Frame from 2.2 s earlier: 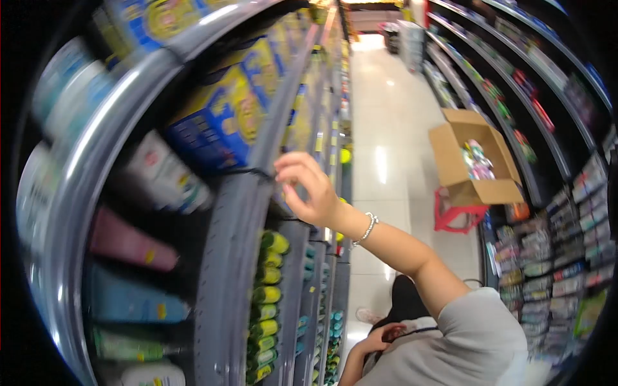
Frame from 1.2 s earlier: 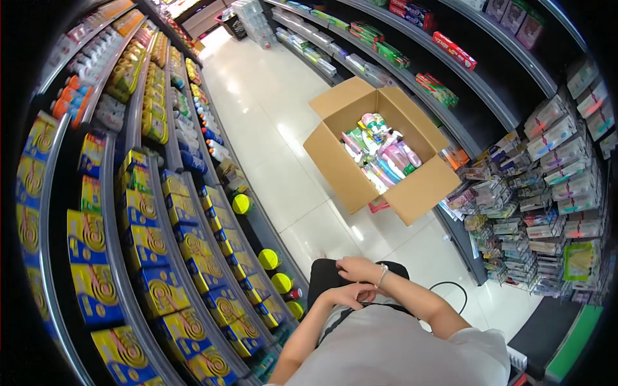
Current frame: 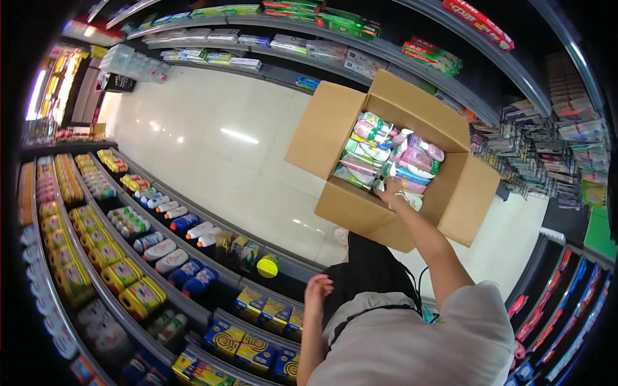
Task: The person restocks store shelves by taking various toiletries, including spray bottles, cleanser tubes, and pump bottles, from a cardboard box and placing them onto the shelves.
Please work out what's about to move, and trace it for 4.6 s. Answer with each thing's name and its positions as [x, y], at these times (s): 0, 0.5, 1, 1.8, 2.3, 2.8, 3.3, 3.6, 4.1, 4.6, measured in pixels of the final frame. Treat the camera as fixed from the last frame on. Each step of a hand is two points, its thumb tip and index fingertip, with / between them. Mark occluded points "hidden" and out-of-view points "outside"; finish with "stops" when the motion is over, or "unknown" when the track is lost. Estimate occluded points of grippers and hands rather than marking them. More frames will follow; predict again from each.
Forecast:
green pump bottle with yellow-green label: hidden hidden [379, 183] [373, 196] [207, 291] [185, 252] [151, 127] [154, 76] hidden hidden
green pump bottle with orange fruit label: hidden hidden hidden [389, 175] [215, 253] [199, 238] [161, 164] [170, 126] [166, 61] [161, 37]
left hand: [320, 281]/[324, 276] [330, 250]/[335, 246] [329, 234]/[334, 231] [310, 204]/[317, 200] [195, 243]/[217, 245] [193, 233]/[208, 224] [159, 155]/[171, 155] [167, 115]/[178, 119] [164, 54]/[171, 57] [159, 29]/[169, 30]
right hand: [375, 191]/[383, 181] [376, 190]/[384, 186] [380, 185]/[382, 178] [386, 197]/[394, 187] [225, 276]/[219, 263] [187, 237]/[186, 231] [158, 120]/[162, 118] [159, 76]/[166, 67] unknown

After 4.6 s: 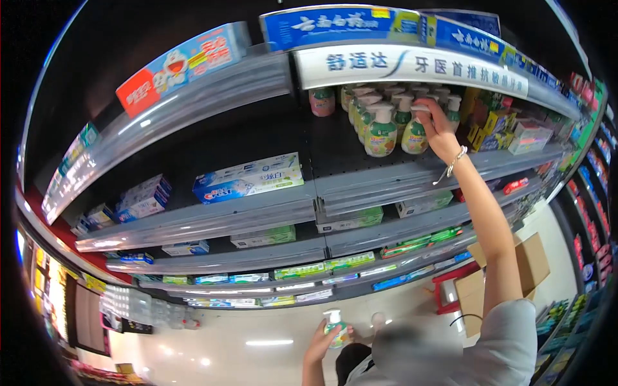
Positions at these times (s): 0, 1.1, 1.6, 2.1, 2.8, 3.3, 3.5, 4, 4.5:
green pump bottle with orange fruit label: [335, 331] [380, 151] [379, 145] [380, 145] [389, 145] stops
left hand: [338, 326]/[337, 320] [389, 152]/[362, 129] [394, 159]/[363, 130] [395, 160]/[358, 131] [393, 146]/[358, 127] [394, 193]/[388, 187] [410, 280]/[411, 269] [482, 342]/[486, 332] [499, 335]/[502, 324]
right hand: [418, 115]/[418, 104] [424, 147]/[432, 133] [423, 145]/[429, 133] [422, 146]/[428, 135] [436, 149]/[443, 138] [447, 377]/[443, 377] outside [479, 375]/[476, 374] [473, 384]/[471, 385]

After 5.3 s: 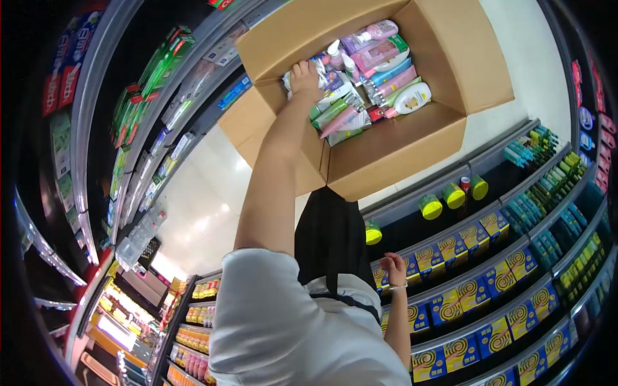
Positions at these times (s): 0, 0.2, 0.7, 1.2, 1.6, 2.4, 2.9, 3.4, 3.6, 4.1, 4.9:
green pump bottle with yellow-green label: hidden hidden [301, 78] [366, 252] [320, 280] [133, 250] hidden hidden hidden hidden hidden
pink pump bottle with green top: hidden hidden [319, 93] [344, 266] [276, 292] [173, 266] [154, 266] [123, 250] [93, 257] hidden hidden
left hand: [321, 90]/[308, 62] [326, 89]/[314, 67] [336, 80]/[327, 78] [356, 252]/[359, 243] [280, 290]/[283, 286] [165, 261]/[165, 255] [143, 259]/[144, 256] [109, 244]/[108, 240] [80, 255]/[79, 250] [54, 274]/[47, 266] [120, 239]/[115, 228]
right hand: [388, 257]/[385, 254] [381, 260]/[378, 257] [375, 266]/[373, 263] [359, 271]/[360, 262] [324, 290]/[318, 278] [132, 265]/[128, 254] unknown

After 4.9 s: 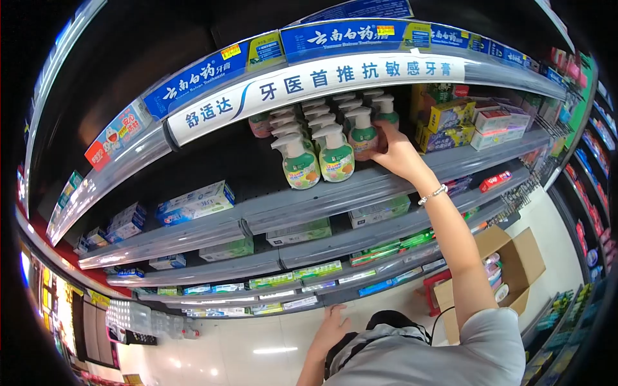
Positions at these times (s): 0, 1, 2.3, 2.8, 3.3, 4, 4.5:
pink pump bottle with green top: hidden hidden hidden hidden [510, 323] [456, 254] [393, 141]
pink pump bottle with green top: hidden hidden hidden hidden [501, 318] [377, 323] [330, 339]
left hand: [350, 319]/[344, 307] [411, 317]/[413, 302] [479, 332]/[474, 328] [477, 325]/[473, 319] [504, 298]/[501, 295] [382, 307]/[388, 315] [324, 325]/[336, 329]
right hand: [369, 152]/[376, 123] [449, 349]/[447, 349] [470, 272]/[475, 268] [488, 269]/[491, 263] [507, 318]/[501, 312] [459, 239]/[463, 232] [386, 104]/[386, 98]

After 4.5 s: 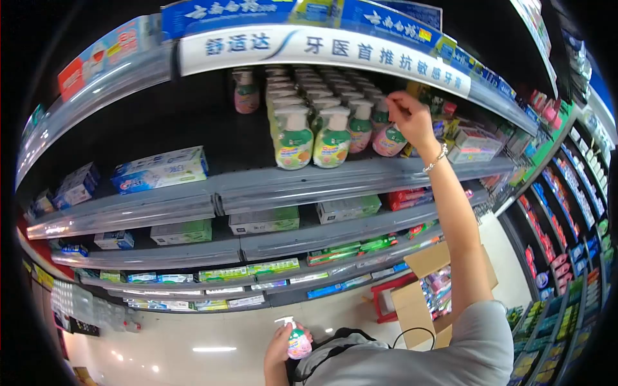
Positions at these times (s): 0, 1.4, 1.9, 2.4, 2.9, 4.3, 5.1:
pink pump bottle with green top: [296, 341] [307, 336] [329, 283] [373, 137] [367, 140] stops
left hand: [289, 325]/[302, 330] [307, 319]/[313, 325] [335, 276]/[338, 260] outside [414, 381]/[425, 383] [286, 370]/[277, 361] [428, 370]/[427, 364]
right hand: [390, 102]/[391, 97] [409, 147]/[409, 148] [328, 306]/[332, 276] [364, 149]/[379, 138] [358, 157]/[378, 150] [379, 268]/[382, 259] outside

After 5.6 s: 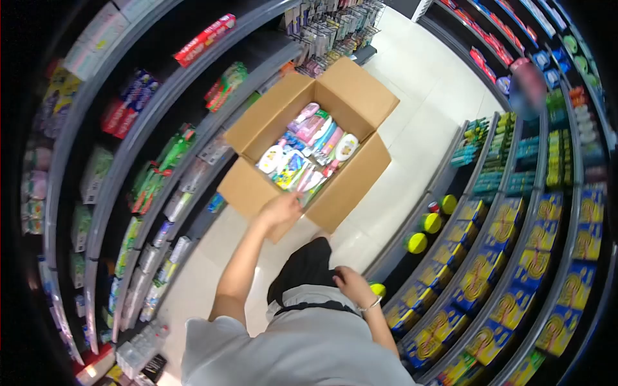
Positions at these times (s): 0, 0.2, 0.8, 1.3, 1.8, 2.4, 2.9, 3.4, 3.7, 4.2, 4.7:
pink pump bottle with green top: [307, 114] [307, 114] [308, 112] [309, 126] [275, 275] [119, 215] [36, 165] [38, 166] [39, 160] stops
left hand: [298, 206]/[299, 200] [310, 145]/[308, 139] [301, 126]/[294, 120] [304, 130]/[294, 132] [271, 269]/[262, 259] [145, 256]/[148, 254] [142, 246]/[147, 243] [148, 245]/[152, 243] [153, 243]/[156, 241] [175, 259]/[175, 252] [268, 294]/[269, 283]
right hand: [335, 278]/[337, 270] [376, 260]/[378, 254] [385, 237]/[385, 234] [365, 252]/[366, 247] [271, 279]/[275, 259] [118, 228]/[118, 206] [33, 179]/[33, 157] [41, 182]/[33, 152] [42, 177]/[35, 147] [195, 251]/[195, 241] [310, 320]/[317, 313]

